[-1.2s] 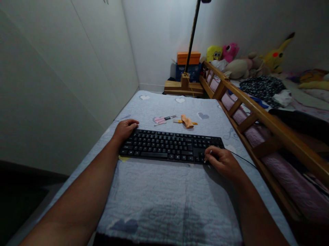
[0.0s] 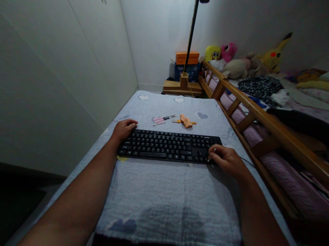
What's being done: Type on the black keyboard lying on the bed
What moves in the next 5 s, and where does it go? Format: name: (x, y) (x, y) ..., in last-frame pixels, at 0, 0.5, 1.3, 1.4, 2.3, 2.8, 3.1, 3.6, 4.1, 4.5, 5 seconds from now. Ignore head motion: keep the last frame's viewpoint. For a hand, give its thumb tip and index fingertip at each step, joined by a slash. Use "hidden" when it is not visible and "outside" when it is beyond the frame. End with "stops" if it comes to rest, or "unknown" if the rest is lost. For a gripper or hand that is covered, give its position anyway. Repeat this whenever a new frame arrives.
right hand: (210, 154)/(210, 158) (211, 154)/(211, 158) (212, 150)/(210, 153) stops

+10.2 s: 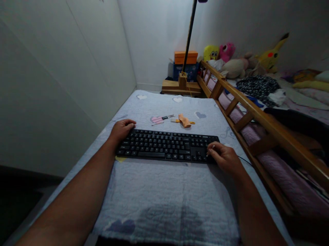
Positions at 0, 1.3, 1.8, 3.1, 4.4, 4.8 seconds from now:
cotton swab: (211, 150) (211, 149) (213, 153) (220, 154) (224, 153) (224, 155)
right hand: (210, 150)/(208, 153) (211, 149)/(208, 151) (211, 153)/(209, 157) (220, 153)/(217, 156) (223, 153)/(220, 155) (223, 153)/(221, 157)

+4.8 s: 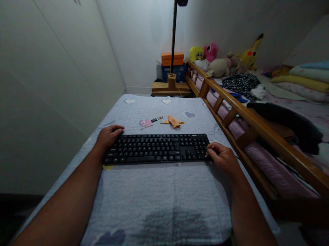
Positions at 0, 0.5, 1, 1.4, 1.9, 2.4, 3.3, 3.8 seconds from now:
cotton swab: (210, 151) (210, 150) (207, 150) (206, 150) (203, 150) (201, 151) (203, 157) (207, 157)
right hand: (209, 150)/(208, 153) (208, 149)/(207, 152) (206, 149)/(205, 152) (205, 150)/(203, 153) (203, 151)/(200, 152) (200, 151)/(198, 154) (202, 157)/(199, 159) (206, 157)/(203, 159)

